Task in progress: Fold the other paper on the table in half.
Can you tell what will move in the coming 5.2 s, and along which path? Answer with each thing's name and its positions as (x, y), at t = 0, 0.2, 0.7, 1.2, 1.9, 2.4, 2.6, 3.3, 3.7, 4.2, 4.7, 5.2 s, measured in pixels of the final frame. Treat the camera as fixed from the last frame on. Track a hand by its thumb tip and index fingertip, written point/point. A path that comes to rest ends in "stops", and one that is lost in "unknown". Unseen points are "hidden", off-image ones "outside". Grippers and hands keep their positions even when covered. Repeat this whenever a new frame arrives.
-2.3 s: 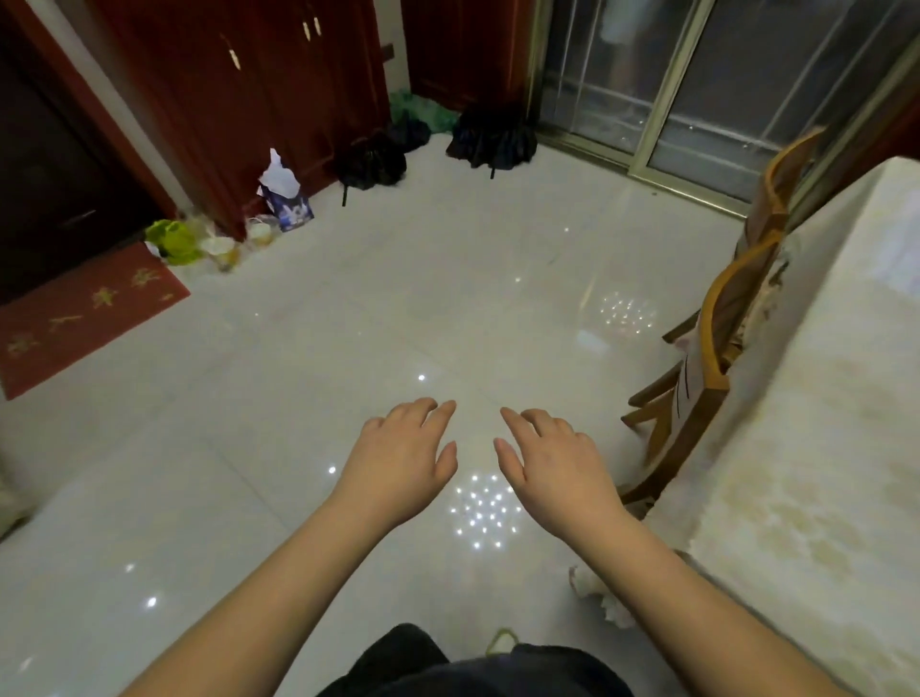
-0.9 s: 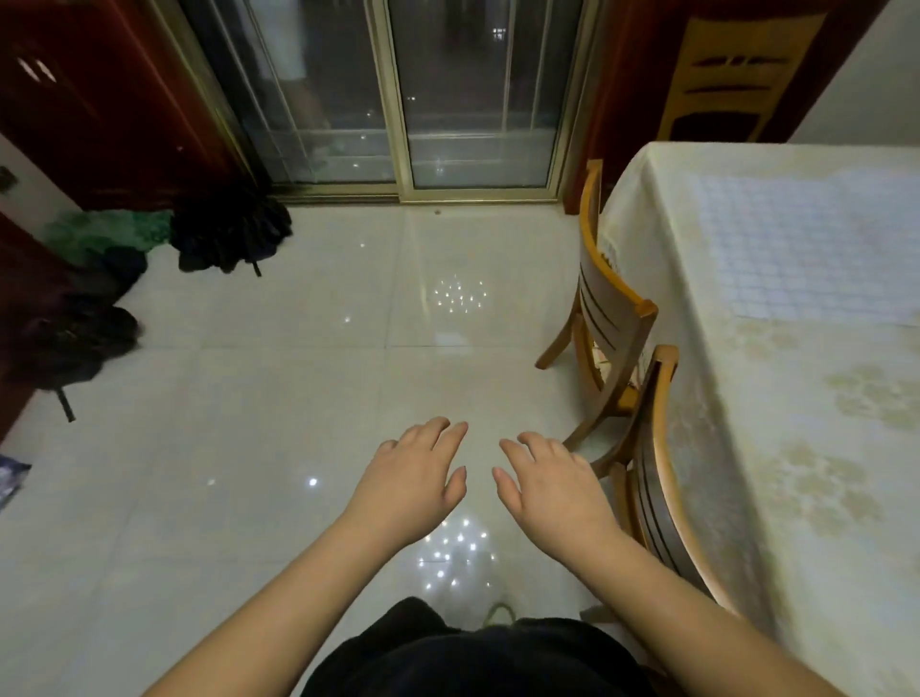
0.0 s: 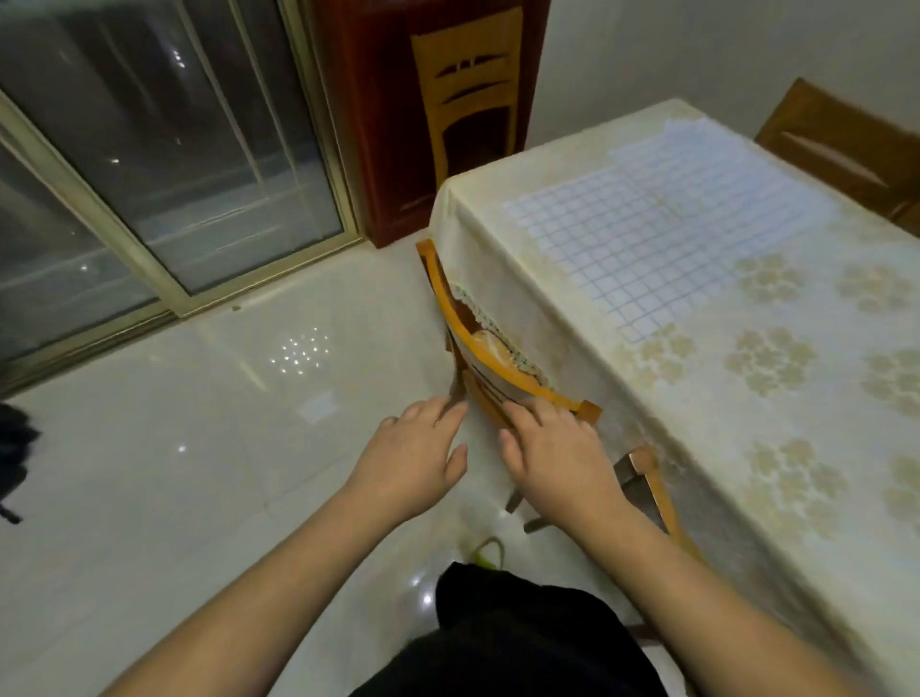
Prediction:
white grid-patterned paper: (621, 247) (621, 247) (621, 247) (621, 247) (621, 247) (621, 247) (621, 247) (598, 239) (581, 224) (581, 212) (574, 269) (581, 276)
left hand: (468, 440)/(464, 397) (496, 365)/(499, 330) (478, 258)/(486, 248) (434, 195)/(452, 199) (507, 179)/(519, 190) (530, 191)/(552, 192) (543, 190)/(564, 192) (530, 178)/(556, 183) (515, 169)/(532, 170) (587, 122)/(589, 129) (637, 215)/(640, 218) (639, 222)/(660, 223)
right hand: (502, 430)/(508, 411) (531, 357)/(535, 342) (513, 268)/(522, 277) (476, 221)/(496, 222) (528, 208)/(548, 209) (535, 189)/(554, 198) (530, 189)/(547, 199) (499, 199)/(498, 204) (501, 175)/(502, 173) (512, 175)/(528, 177) (588, 255)/(585, 261) (604, 292)/(603, 301)

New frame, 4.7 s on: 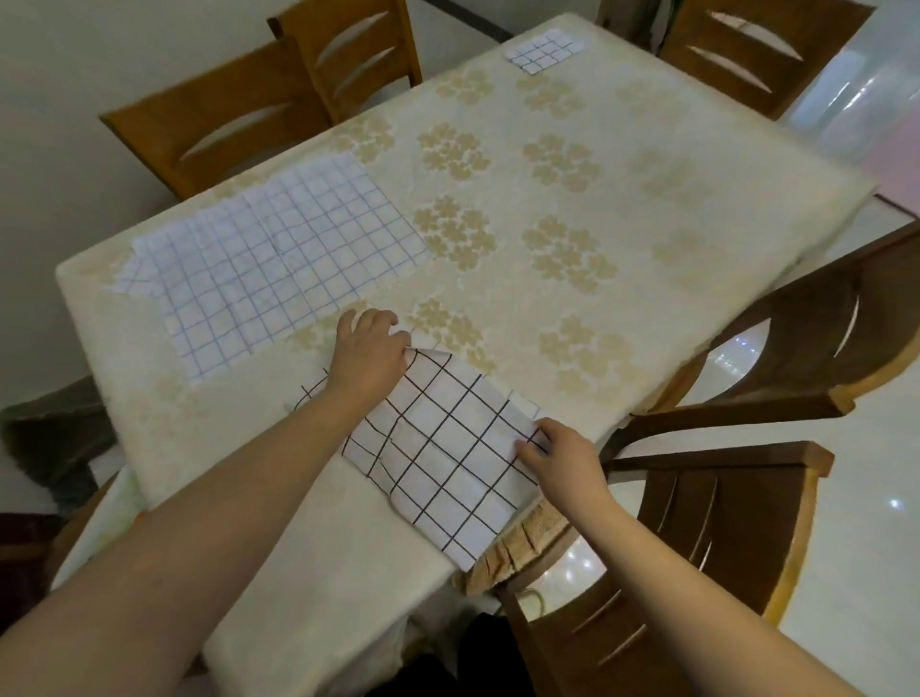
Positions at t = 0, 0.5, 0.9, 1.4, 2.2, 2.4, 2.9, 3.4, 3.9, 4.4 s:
white grid-patterned paper: (434, 446) (428, 434) (426, 426) (430, 411) (430, 417) (431, 417) (433, 421) (424, 429) (335, 494) (357, 487)
left hand: (394, 357)/(396, 353) (406, 356)/(404, 328) (415, 437)/(407, 402) (419, 451)/(413, 411) (386, 472)/(375, 428) (386, 470)/(376, 426) (330, 449)/(327, 462) (357, 474)/(354, 490) (223, 505)/(230, 517) (240, 549)/(240, 535)
right hand: (517, 439)/(522, 443) (530, 413)/(535, 414) (527, 414)/(542, 391) (438, 558)/(443, 501) (433, 567)/(434, 534) (416, 574)/(411, 525) (427, 556)/(424, 525) (427, 521)/(425, 493) (381, 526)/(377, 505) (377, 481)/(403, 471)

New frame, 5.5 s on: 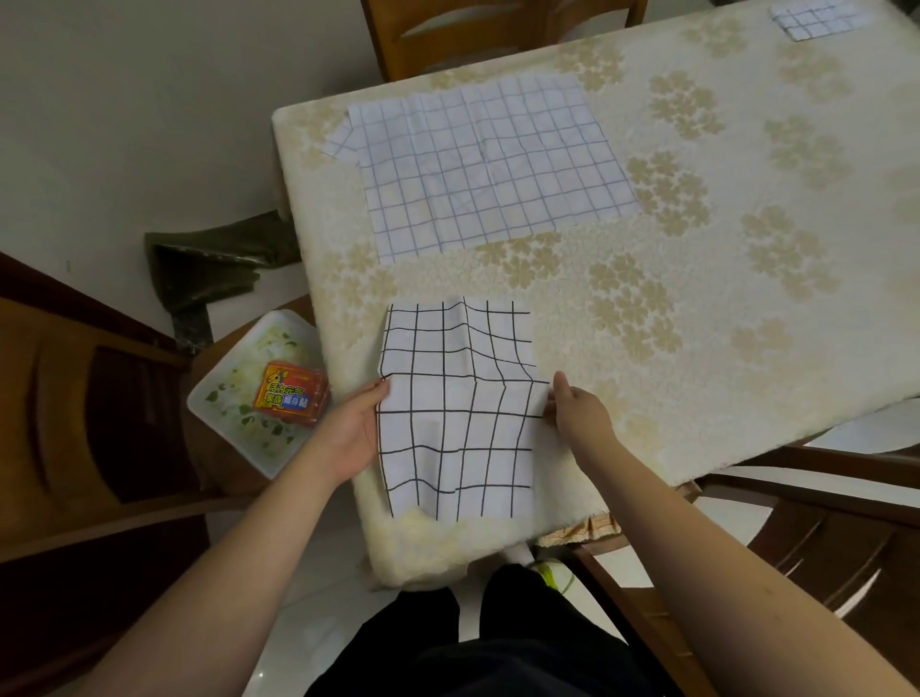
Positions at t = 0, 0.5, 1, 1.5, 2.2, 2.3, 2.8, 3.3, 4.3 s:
white grid-patterned paper: (460, 405) (452, 404) (463, 391) (481, 315) (469, 409) (469, 409) (471, 416) (463, 420) (480, 405)
left hand: (396, 388)/(410, 380) (379, 383)/(389, 382) (383, 358)/(381, 349) (379, 259)/(385, 270) (385, 434)/(378, 424) (385, 429)/(381, 423) (387, 428)/(383, 423) (380, 419)/(378, 415) (417, 349)/(417, 347)
right hand: (560, 372)/(545, 404) (524, 400)/(535, 379) (543, 371)/(545, 359) (589, 305)/(589, 298) (529, 484)/(527, 477) (529, 477)/(529, 467) (527, 487)/(543, 471) (544, 473)/(550, 471) (522, 361)/(535, 353)

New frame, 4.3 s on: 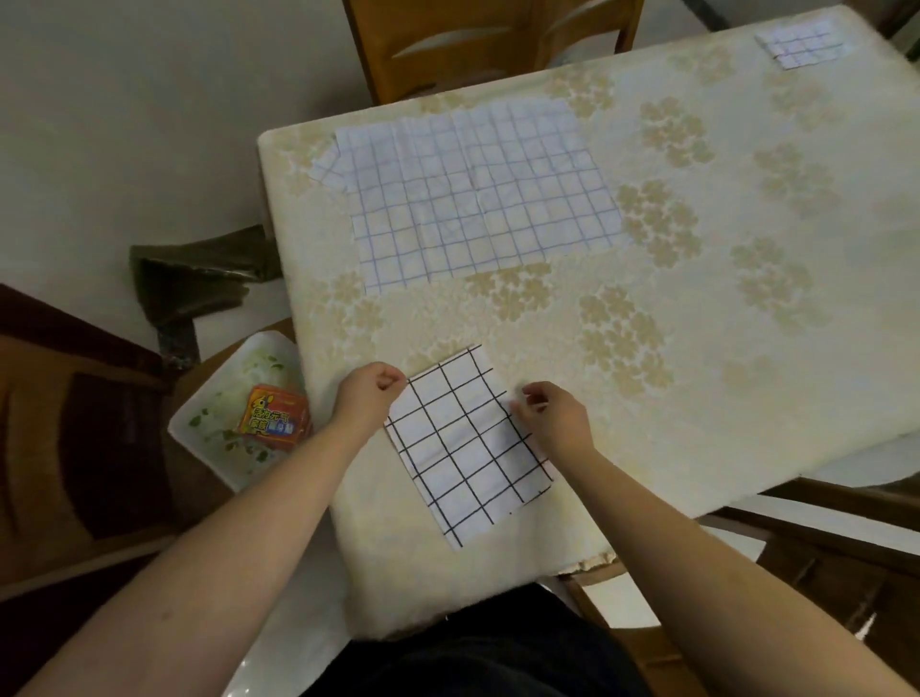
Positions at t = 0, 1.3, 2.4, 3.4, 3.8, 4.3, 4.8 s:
white grid-patterned paper: (467, 444) (475, 460) (466, 426) (466, 435) (479, 432) (501, 448) (481, 556)
left hand: (403, 385)/(403, 382) (422, 434)/(402, 425) (413, 425)/(398, 430) (414, 454)/(401, 456) (421, 458)/(426, 427) (427, 437)/(435, 435) (394, 534)/(405, 526)
right hand: (511, 400)/(525, 389) (516, 412)/(521, 408) (519, 459)/(532, 447) (517, 455)/(526, 443) (529, 438)/(522, 426) (553, 450)/(545, 444) (542, 555)/(529, 556)

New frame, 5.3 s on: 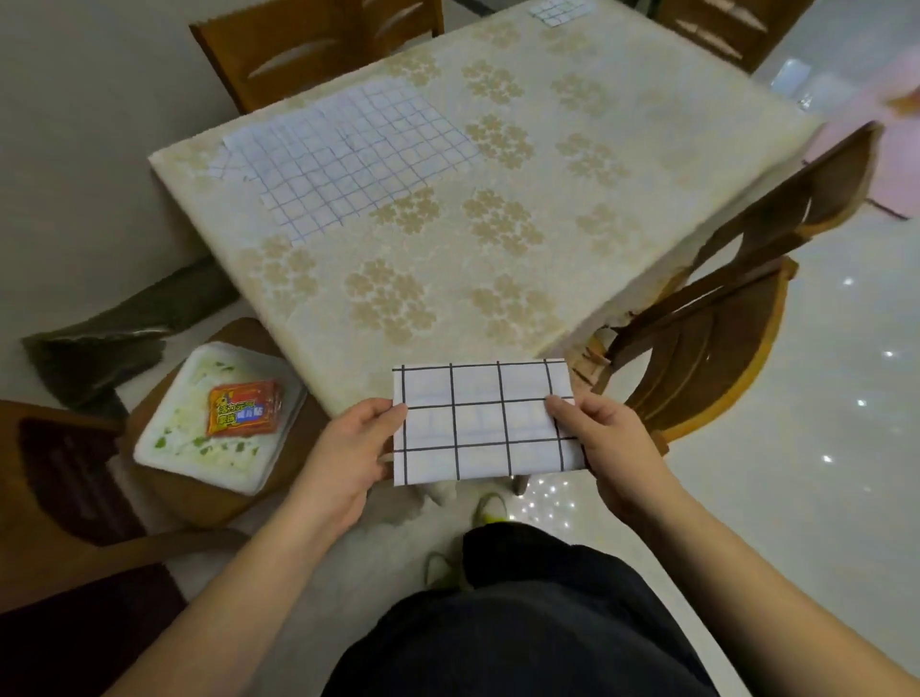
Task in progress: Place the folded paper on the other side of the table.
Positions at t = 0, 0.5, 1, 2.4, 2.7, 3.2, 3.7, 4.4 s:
white grid-patterned paper: (484, 421) (704, 517) outside outside outside outside outside outside
left hand: (404, 410)/(416, 411) (623, 466)/(622, 463) outside outside outside outside outside outside
right hand: (549, 398)/(539, 415) (789, 531)/(778, 521) outside outside outside outside outside outside

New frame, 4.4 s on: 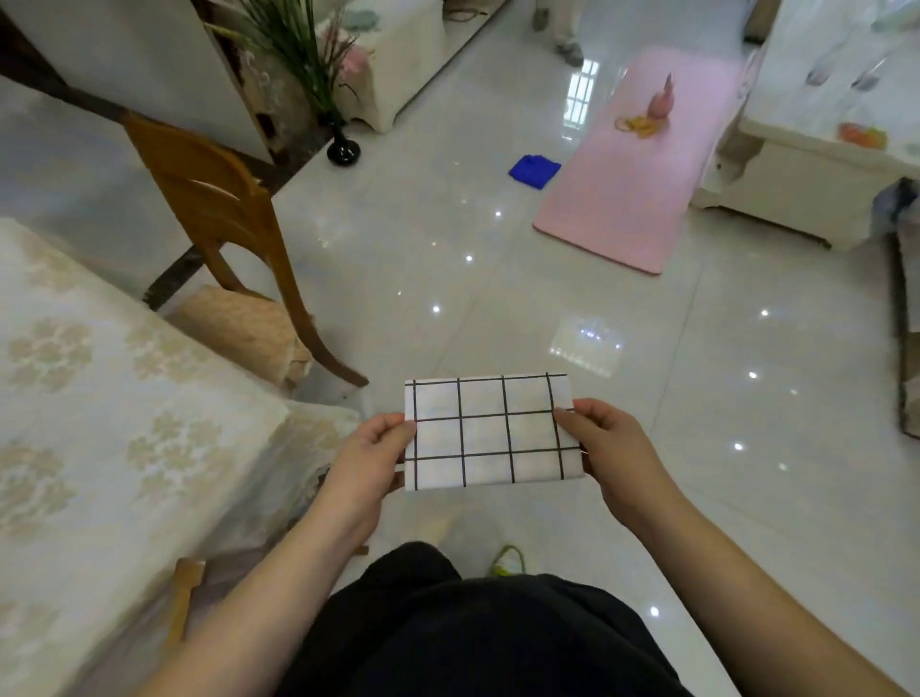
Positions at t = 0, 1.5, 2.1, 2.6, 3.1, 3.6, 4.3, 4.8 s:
white grid-patterned paper: (492, 433) (350, 102) (283, 63) (220, 44) (162, 15) (72, 37) outside outside
left hand: (414, 424)/(423, 428) (303, 111)/(310, 118) (248, 85)/(252, 85) (185, 61)/(190, 64) (132, 29)/(136, 31) (46, 54)/(51, 52) outside outside
right hand: (556, 412)/(548, 413) (380, 82)/(379, 86) (298, 28)/(306, 49) (239, 24)/(237, 26) outside/(171, 1) (75, 19)/(76, 25) outside outside

